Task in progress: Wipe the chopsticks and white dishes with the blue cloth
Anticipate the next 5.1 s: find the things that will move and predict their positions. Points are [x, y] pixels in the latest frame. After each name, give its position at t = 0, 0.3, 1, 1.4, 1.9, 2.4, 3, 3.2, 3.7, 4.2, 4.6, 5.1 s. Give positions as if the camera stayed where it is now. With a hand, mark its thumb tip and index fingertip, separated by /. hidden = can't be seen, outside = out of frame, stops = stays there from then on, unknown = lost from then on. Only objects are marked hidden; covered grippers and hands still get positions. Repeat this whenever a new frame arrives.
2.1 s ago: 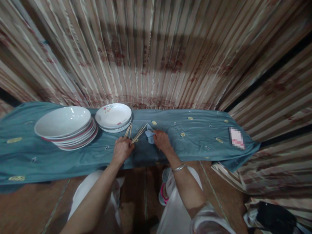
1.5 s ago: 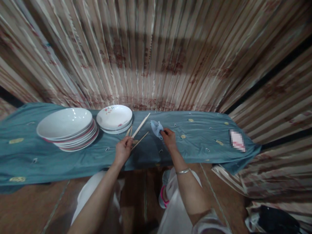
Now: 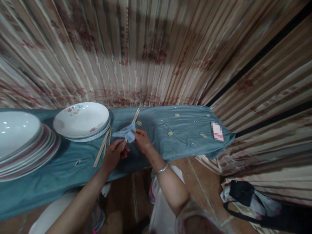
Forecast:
light blue cloth: [126, 133] [137, 125] [129, 129] [121, 138] [120, 140] [136, 127] [139, 126] [134, 129] [136, 127] [129, 132] [122, 137] [125, 135]
pair of wooden chopsticks: [132, 127] [133, 136] [129, 135] [126, 131] [126, 131] [130, 137] [131, 138] [131, 135] [129, 137] [129, 133] [127, 132] [131, 128]
left hand: [127, 141]/[127, 143] [129, 147]/[128, 150] [124, 148]/[126, 150] [121, 145]/[122, 148] [120, 145]/[121, 150] [124, 148]/[125, 152] [124, 148]/[125, 153] [123, 146]/[124, 152] [123, 146]/[125, 151] [122, 145]/[125, 150] [120, 143]/[124, 146] [123, 145]/[122, 150]
right hand: [127, 129]/[128, 133] [140, 122]/[142, 126] [132, 125]/[134, 131] [122, 135]/[125, 140] [120, 137]/[122, 140] [139, 124]/[140, 127] [143, 122]/[144, 126] [138, 125]/[140, 131] [140, 124]/[142, 129] unknown

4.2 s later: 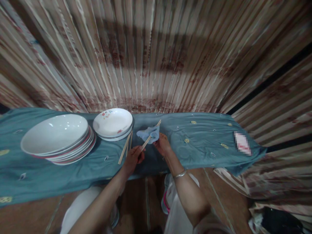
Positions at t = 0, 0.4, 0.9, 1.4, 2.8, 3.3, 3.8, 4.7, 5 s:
light blue cloth: [150, 135] [144, 139] [147, 137] [141, 141] hidden [160, 129] [154, 133] [141, 142] [144, 142]
pair of wooden chopsticks: [150, 136] [148, 135] [151, 132] [149, 129] [154, 140] [152, 139] [154, 135] [148, 131] [151, 131]

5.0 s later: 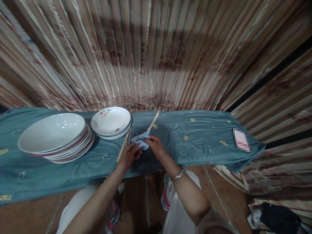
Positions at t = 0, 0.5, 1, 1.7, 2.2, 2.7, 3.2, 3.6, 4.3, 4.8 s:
light blue cloth: [141, 140] [155, 130] [160, 127] [149, 135] [142, 140] [146, 144] [141, 158] [143, 160] [145, 170] [147, 161]
pair of wooden chopsticks: [149, 129] [153, 135] [152, 140] [151, 132] [148, 128] [149, 131] [140, 140] [141, 142] [140, 144] [147, 152]
left hand: [141, 145]/[140, 149] [145, 149]/[143, 153] [146, 151]/[144, 155] [145, 147]/[144, 151] [144, 145]/[143, 150] [137, 139]/[137, 141] [143, 139]/[142, 142] [145, 140]/[146, 140] [143, 139]/[142, 139] [151, 145]/[150, 144]
right hand: [142, 139]/[142, 141] [157, 128]/[158, 129] [163, 125]/[164, 128] [150, 132]/[151, 134] [143, 138]/[142, 140] [145, 143]/[145, 144] [142, 159]/[144, 159] [143, 161]/[146, 161] [145, 171]/[144, 170] [147, 160]/[149, 160]

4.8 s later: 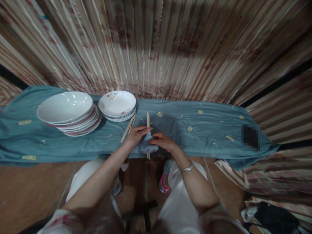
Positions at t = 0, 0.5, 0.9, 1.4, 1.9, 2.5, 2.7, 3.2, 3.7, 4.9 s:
light blue cloth: [148, 144] [158, 128] [159, 124] [157, 125] [165, 121] [177, 116] [176, 117] [157, 128] stops
pair of wooden chopsticks: [148, 135] [162, 123] [167, 117] [164, 120] [165, 125] [165, 127] [160, 123] [156, 117] [163, 121] [169, 124]
left hand: [152, 129]/[152, 129] [151, 129]/[147, 127] [155, 134]/[150, 130] [155, 134]/[152, 133] [155, 137]/[152, 137] [153, 139]/[151, 140] [151, 136]/[148, 136] [151, 131]/[149, 131] [158, 134]/[156, 134] [159, 138]/[158, 139]
right hand: [147, 143]/[149, 144] [159, 125]/[158, 125] [161, 122]/[160, 123] [158, 123]/[157, 125] [167, 118]/[166, 119] [181, 113]/[181, 115] [178, 113]/[177, 116] [156, 126]/[158, 123] [165, 116]/[162, 120] [166, 122]/[166, 128]

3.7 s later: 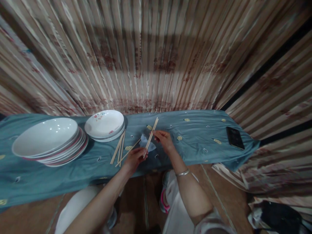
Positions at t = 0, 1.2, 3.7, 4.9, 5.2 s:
light blue cloth: [147, 142] [147, 142] [147, 142] [152, 139] [156, 134]
pair of wooden chopsticks: [151, 137] [157, 139] [180, 131] stops
pair of wooden chopsticks: [128, 153] [128, 153] [121, 152] [131, 149] [130, 138]
left hand: [149, 149]/[147, 150] [151, 153]/[150, 154] [130, 149]/[132, 146] [127, 152]/[131, 150] [129, 146]/[130, 146]
right hand: [153, 131]/[151, 134] [155, 136]/[156, 142] [177, 127]/[179, 128] [156, 132]/[154, 138] [161, 130]/[154, 131]

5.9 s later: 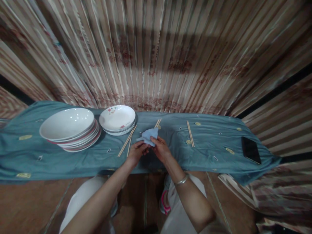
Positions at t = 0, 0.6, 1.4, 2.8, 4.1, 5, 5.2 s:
light blue cloth: [149, 136] [149, 137] [145, 139] [157, 129] [150, 133] [149, 136] [153, 133]
pair of wooden chopsticks: [152, 133] [154, 132] [149, 133] [150, 143] [150, 134] [151, 135] [152, 139]
left hand: [150, 144]/[149, 145] [150, 144]/[149, 148] [146, 146]/[144, 151] [148, 149]/[148, 153] [147, 145]/[148, 148] [149, 147]/[150, 152] [150, 149]/[151, 154]
right hand: [150, 137]/[149, 137] [151, 137]/[150, 137] [146, 140]/[146, 137] [159, 130]/[159, 129] [152, 132]/[150, 132] [150, 136]/[150, 135] [153, 134]/[153, 133]

